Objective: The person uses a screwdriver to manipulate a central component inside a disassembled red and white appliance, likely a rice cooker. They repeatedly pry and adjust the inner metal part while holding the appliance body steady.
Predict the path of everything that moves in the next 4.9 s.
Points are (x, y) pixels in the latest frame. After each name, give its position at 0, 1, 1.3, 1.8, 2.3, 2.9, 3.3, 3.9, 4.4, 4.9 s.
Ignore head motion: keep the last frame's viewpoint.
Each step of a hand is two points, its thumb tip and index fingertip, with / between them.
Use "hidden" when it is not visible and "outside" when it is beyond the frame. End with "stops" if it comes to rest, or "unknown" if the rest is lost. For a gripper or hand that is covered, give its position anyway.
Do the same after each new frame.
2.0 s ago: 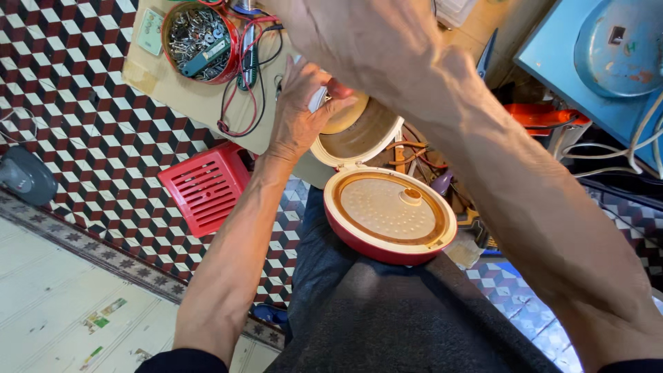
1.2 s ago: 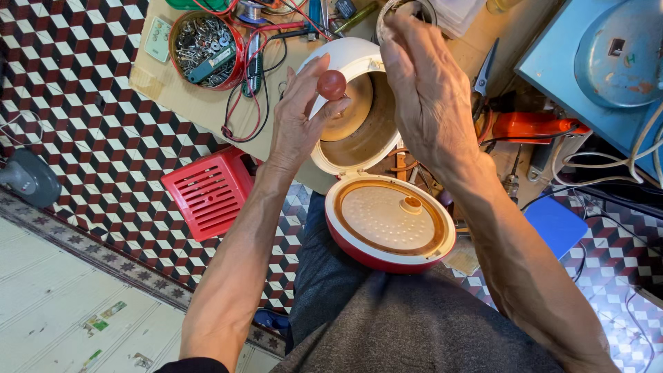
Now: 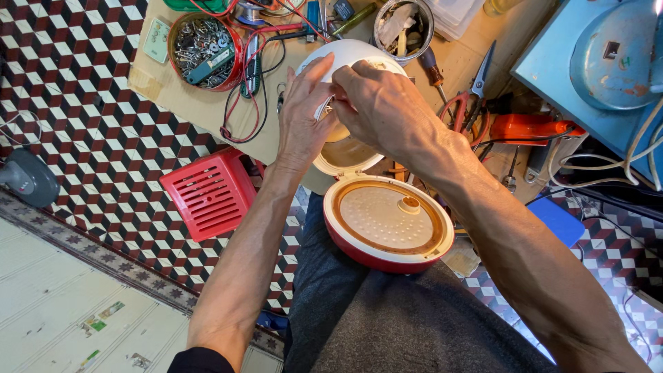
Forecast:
right hand: (336, 104)/(341, 89) (329, 87)/(354, 83) (330, 85)/(356, 79) (324, 88)/(351, 78) (325, 87)/(354, 78) (292, 40)/outside unknown

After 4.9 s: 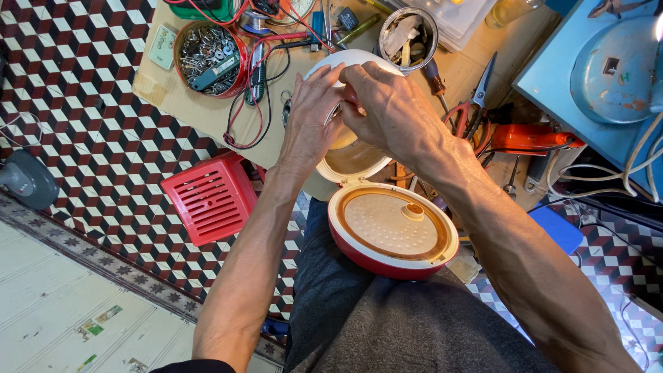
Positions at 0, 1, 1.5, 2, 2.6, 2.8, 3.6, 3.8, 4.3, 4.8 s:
white rice cooker with red hinged lid: (352, 135) (351, 136) (354, 137) (358, 132) (369, 127) (374, 133) (343, 128) (336, 135) (341, 149) (340, 174)
long screwdriver with red-brown handle: (347, 93) (345, 94) (345, 94) (344, 94) (403, 184) (439, 181) (508, 200) (482, 218) (490, 219) (480, 140)
left hand: (348, 115)/(350, 95) (348, 112)/(347, 92) (349, 116)/(347, 99) (351, 115)/(342, 94) (397, 207)/(409, 174) (360, 175)/(326, 114) (313, 161)/(299, 140) (316, 177)/(315, 170) (337, 189)/(304, 181) (294, 168)/(272, 151)
right hand: (345, 105)/(347, 84) (342, 101)/(344, 81) (301, 62)/(322, 15) unknown

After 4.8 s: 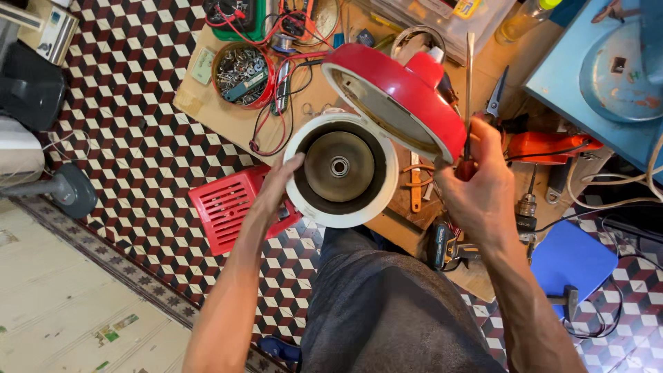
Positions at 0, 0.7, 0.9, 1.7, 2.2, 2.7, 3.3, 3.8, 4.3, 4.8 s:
white rice cooker with red hinged lid: (341, 166) (332, 138) (327, 129) (320, 107) (321, 108) (323, 118) (321, 121) (330, 120) (329, 118) (330, 131)
long screwdriver with red-brown handle: (467, 126) (414, 56) (407, 127) (343, 101) (371, 72) (411, 33) (425, 159) (418, 125) stops
left hand: (300, 161)/(283, 150) (309, 165)/(289, 157) (306, 157)/(284, 152) (306, 135)/(273, 124) (307, 135)/(272, 118) (305, 145)/(271, 123) (296, 140)/(271, 133) (298, 144)/(281, 130) (294, 143)/(285, 130) (292, 151)/(285, 137)
right hand: (440, 162)/(465, 123) (414, 64)/(415, 55) (418, 159)/(416, 136) (370, 144)/(365, 127) (365, 152)/(367, 145) (425, 79)/(415, 59) (427, 180)/(435, 168) (380, 150)/(392, 135) (375, 149)/(388, 127) (400, 135)/(379, 135)

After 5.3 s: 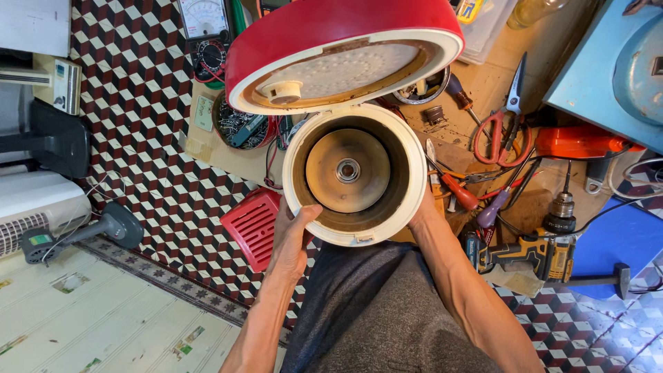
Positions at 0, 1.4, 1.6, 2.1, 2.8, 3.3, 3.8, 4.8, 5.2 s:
right hand: (405, 158)/(386, 152) (396, 167)/(402, 147) (397, 167)/(402, 149) (399, 165)/(402, 149) (400, 165)/(406, 148) (399, 165)/(407, 149) (400, 166)/(406, 149) (398, 167)/(403, 151) (397, 166)/(400, 151)

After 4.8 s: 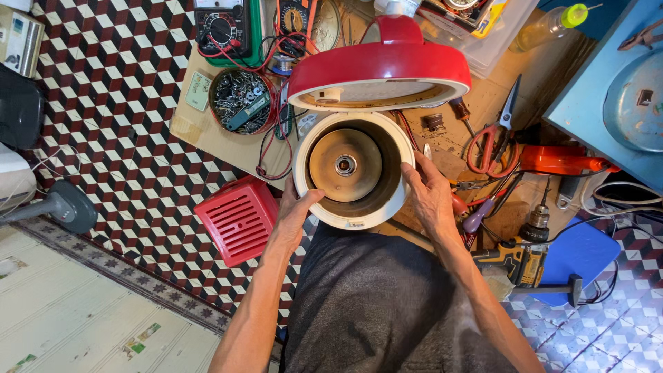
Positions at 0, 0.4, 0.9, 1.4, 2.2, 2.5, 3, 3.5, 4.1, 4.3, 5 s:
long screwdriver with red-brown handle: (454, 199) (454, 199) (454, 199) (454, 199) (454, 199) (454, 199) (454, 199) (455, 192) (452, 188) (472, 197) (402, 209)
left hand: (320, 192)/(303, 168) (320, 192)/(304, 167) (320, 190)/(304, 167) (314, 187)/(310, 170) (319, 186)/(307, 164) (322, 183)/(309, 164) (320, 179)/(315, 165) (323, 184)/(318, 166) (331, 187)/(310, 160) (328, 186)/(309, 159) (321, 195)/(298, 164)
right hand: (405, 165)/(407, 152) (404, 165)/(405, 151) (405, 164)/(406, 151) (404, 165)/(410, 152) (407, 164)/(411, 152) (410, 162)/(413, 149) (417, 162)/(415, 150) (476, 191)/(478, 184) (450, 198)/(457, 194) (468, 212)/(471, 207) (400, 215)/(402, 206)

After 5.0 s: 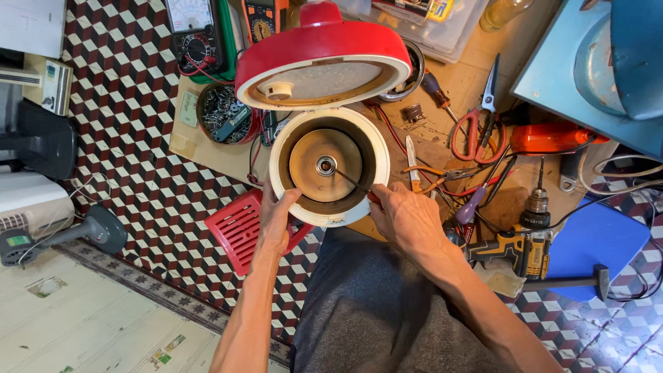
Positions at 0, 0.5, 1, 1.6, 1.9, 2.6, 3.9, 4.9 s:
white rice cooker with red hinged lid: (329, 164) (339, 164) (341, 166) (335, 157) (335, 158) (337, 160) (334, 158) (345, 161)
long screwdriver with red-brown handle: (370, 195) (365, 193) (363, 191) (376, 187) (377, 188) (372, 187) (358, 187) (373, 192)
left hand: (298, 191)/(278, 165) (312, 191)/(283, 160) (312, 194)/(284, 161) (301, 185)/(293, 164) (301, 187)/(295, 168) (300, 188)/(295, 168) (302, 189)/(300, 174) (302, 157)/(303, 130)
right hand: (373, 204)/(377, 195) (364, 200)/(368, 192) (360, 200)/(366, 189) (378, 199)/(383, 186) (378, 200)/(383, 186) (371, 197)/(378, 185) (360, 192)/(366, 186) (371, 198)/(367, 188)

